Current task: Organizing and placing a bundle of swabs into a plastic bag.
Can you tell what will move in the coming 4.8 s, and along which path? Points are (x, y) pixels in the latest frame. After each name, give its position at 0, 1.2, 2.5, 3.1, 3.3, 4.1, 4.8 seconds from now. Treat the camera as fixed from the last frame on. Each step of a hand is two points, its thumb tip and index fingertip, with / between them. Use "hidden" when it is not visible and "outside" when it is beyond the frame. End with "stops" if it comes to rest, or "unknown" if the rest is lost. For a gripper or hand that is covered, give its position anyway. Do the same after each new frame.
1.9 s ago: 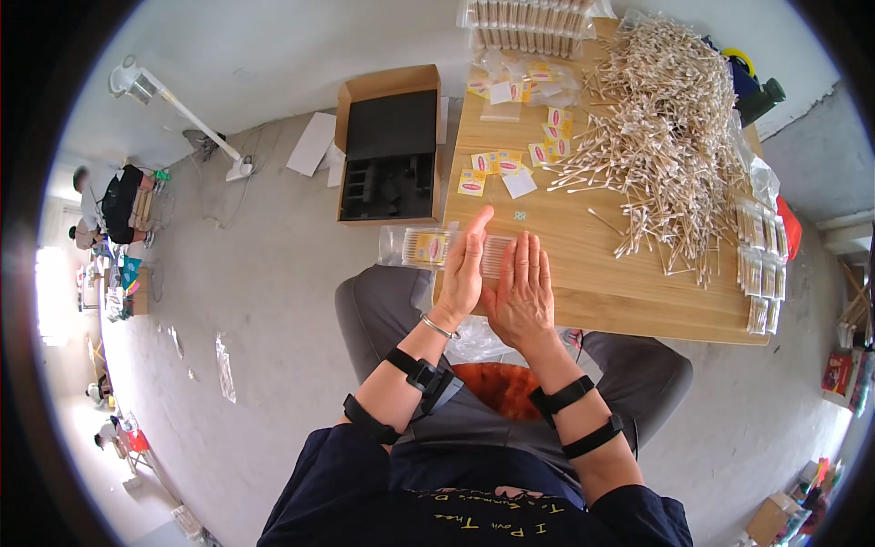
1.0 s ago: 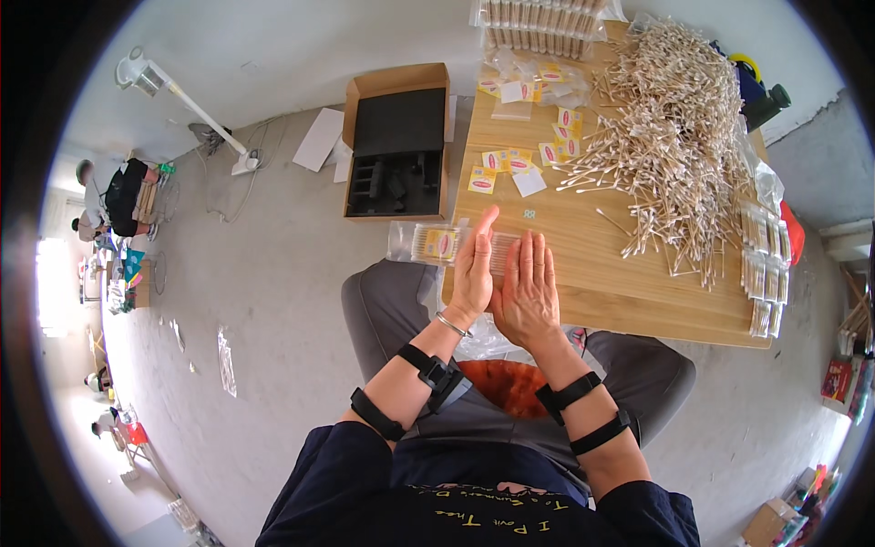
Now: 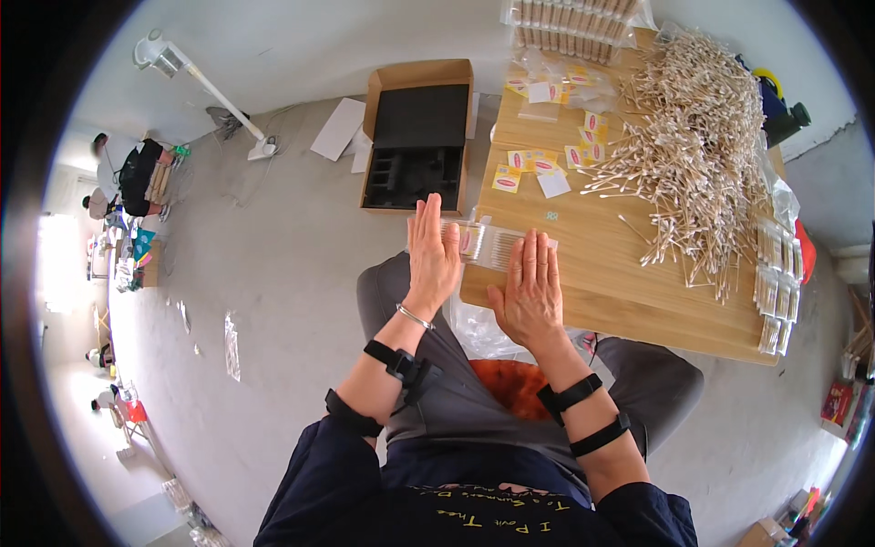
bundle of cotton swabs: (511, 250) (485, 247) (466, 243) (454, 240) stops
bundle of cotton swabs: hidden hidden hidden (632, 240) (598, 252) (566, 270) (558, 272)
left hand: (456, 225)/(440, 197) (433, 217)/(445, 199) (456, 225)/(438, 198) (550, 273)/(555, 247) (549, 272)/(553, 245) (552, 280)/(562, 259) (558, 283)/(563, 255)
right hand: (494, 287)/(523, 240) (519, 238)/(540, 205) (530, 244)/(547, 216) (625, 259)/(634, 252) (599, 270)/(602, 263) (582, 269)/(576, 249) (575, 257)/(572, 244)

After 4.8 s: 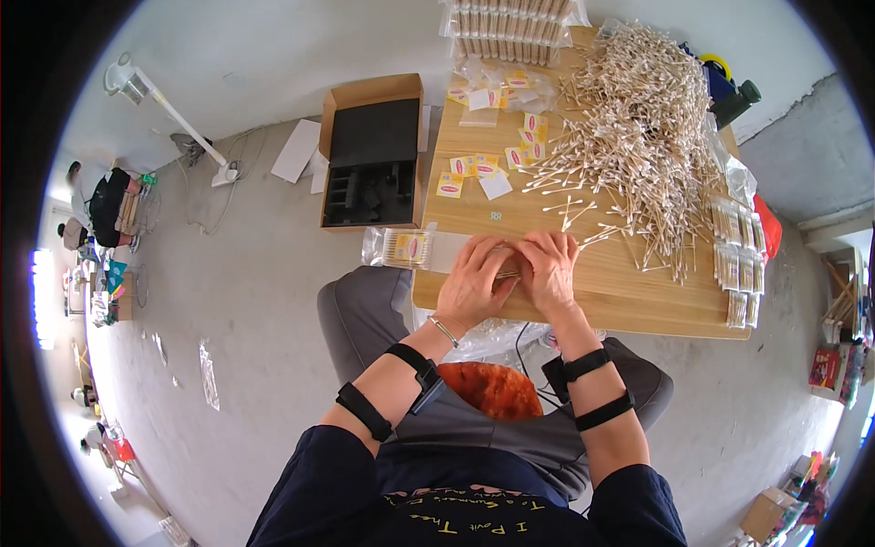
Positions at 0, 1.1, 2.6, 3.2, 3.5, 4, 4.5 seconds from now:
left hand: (509, 280)/(511, 253) (509, 279)/(505, 240) (509, 280)/(510, 250) (511, 276)/(499, 232) (512, 279)/(512, 238) (511, 277)/(502, 231) (511, 279)/(505, 238)
right hand: (525, 253)/(520, 241) (540, 250)/(526, 236) (557, 261)/(550, 240) (537, 252)/(531, 230) (562, 256)/(557, 236) (568, 245)/(568, 234) (541, 242)/(546, 241)

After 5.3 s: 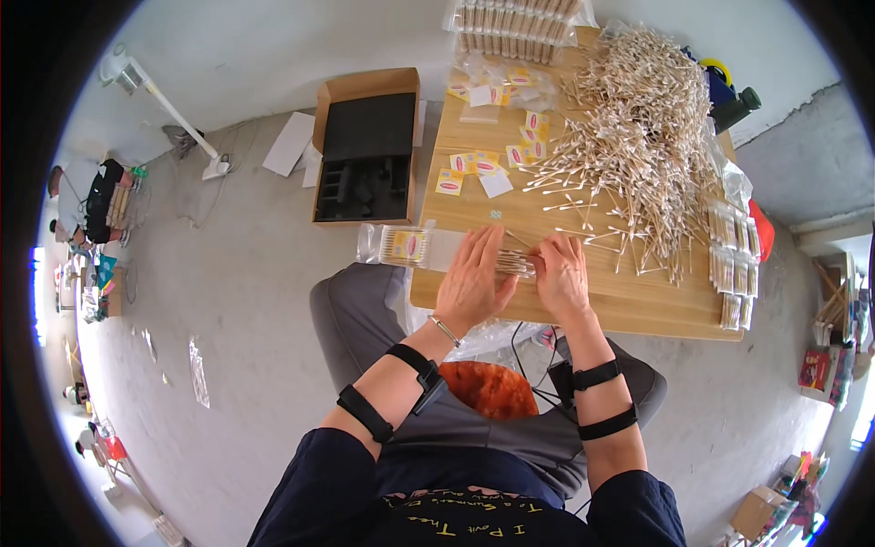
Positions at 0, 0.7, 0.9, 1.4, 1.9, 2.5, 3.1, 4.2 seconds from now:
bundle of cotton swabs: (511, 263) (507, 264) (514, 264) (511, 262) (490, 257) stops
left hand: (511, 276)/(498, 224) (510, 276)/(504, 234) (510, 278)/(505, 241) (508, 277)/(497, 232) (473, 256)/(468, 215) (470, 248)/(469, 216) stops
right hand: (537, 259)/(535, 252) (526, 253)/(521, 244) (581, 253)/(578, 240) (542, 240)/(543, 236) (486, 282)/(512, 237) (478, 277)/(512, 230) (473, 301)/(497, 252) (507, 272)/(510, 261)

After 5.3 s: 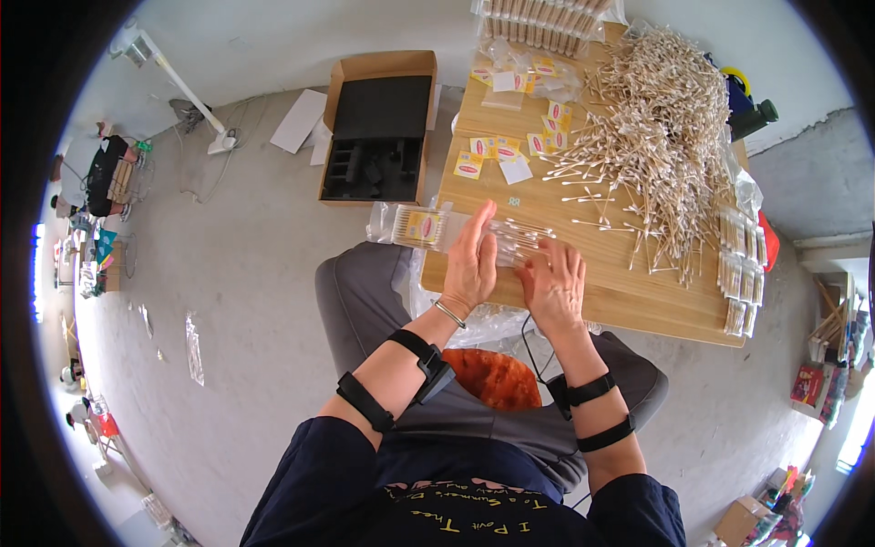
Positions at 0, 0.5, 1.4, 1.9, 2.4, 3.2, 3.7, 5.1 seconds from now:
bundle of cotton swabs: (517, 242) (518, 243) (508, 241) (501, 241) (509, 244) (503, 241) (503, 242) (499, 235)
left hand: (492, 235)/(488, 202) (486, 226)/(480, 195) (487, 226)/(483, 194) (477, 220)/(476, 191) (486, 224)/(490, 197) (465, 215)/(476, 191) stops
right hand: (526, 272)/(533, 260) (542, 257)/(571, 226) (530, 227)/(538, 198) (520, 228)/(516, 209) (531, 226)/(528, 202) (513, 269)/(517, 260) (512, 274)/(516, 266) (481, 275)/(501, 227)

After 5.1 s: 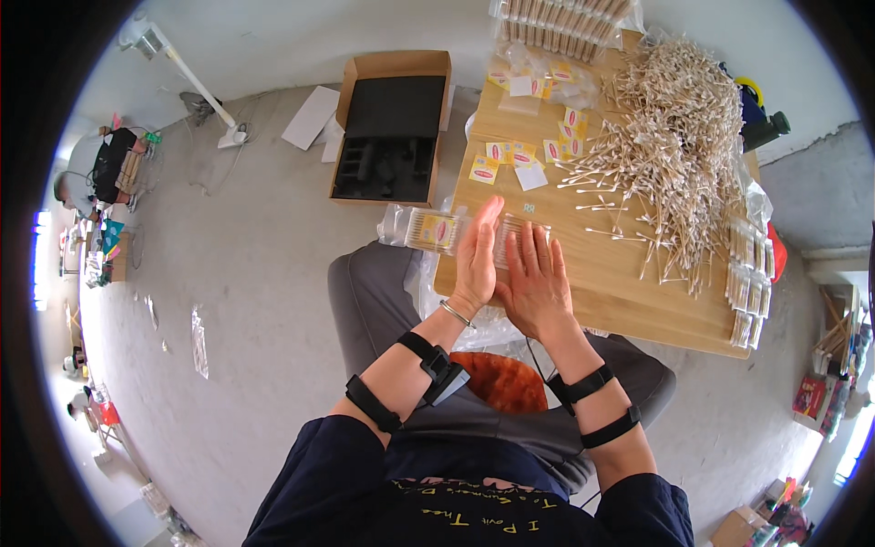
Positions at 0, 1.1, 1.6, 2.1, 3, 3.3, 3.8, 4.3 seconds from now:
left hand: (484, 221)/(493, 197) (493, 224)/(501, 199) (485, 221)/(497, 196) (484, 221)/(497, 197) (487, 220)/(498, 198) (488, 219)/(498, 197) (505, 297)/(506, 264) (513, 305)/(510, 265)
right hand: (494, 280)/(514, 233) (558, 230)/(550, 206) (514, 269)/(544, 216) (538, 239)/(545, 209) (524, 258)/(544, 220) (497, 282)/(536, 229) (502, 274)/(536, 224) unknown

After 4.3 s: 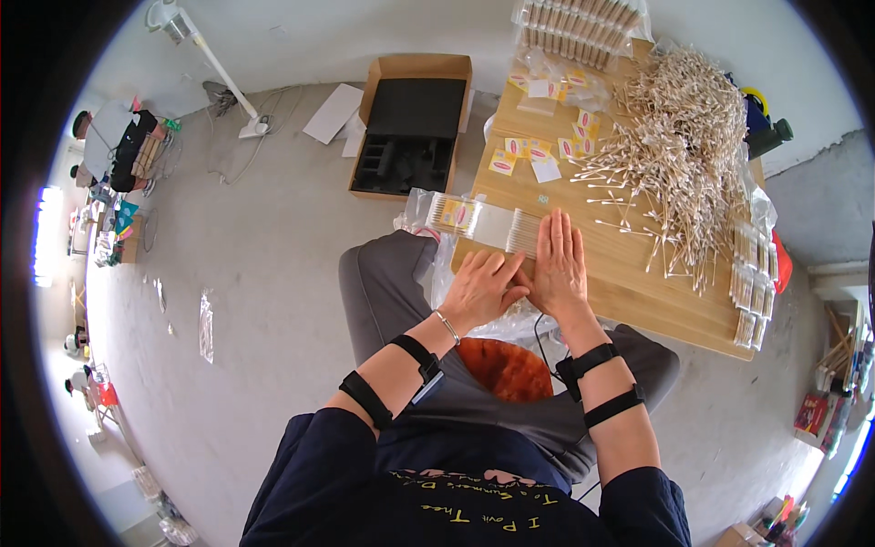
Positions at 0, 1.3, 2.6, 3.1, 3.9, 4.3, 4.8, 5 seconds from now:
left hand: (524, 291)/(523, 252) (534, 280)/(525, 240) (539, 267)/(525, 229) (539, 260)/(524, 224) (531, 249)/(524, 226) (526, 214)/(524, 209) (514, 219)/(518, 200) (505, 215)/(514, 195)

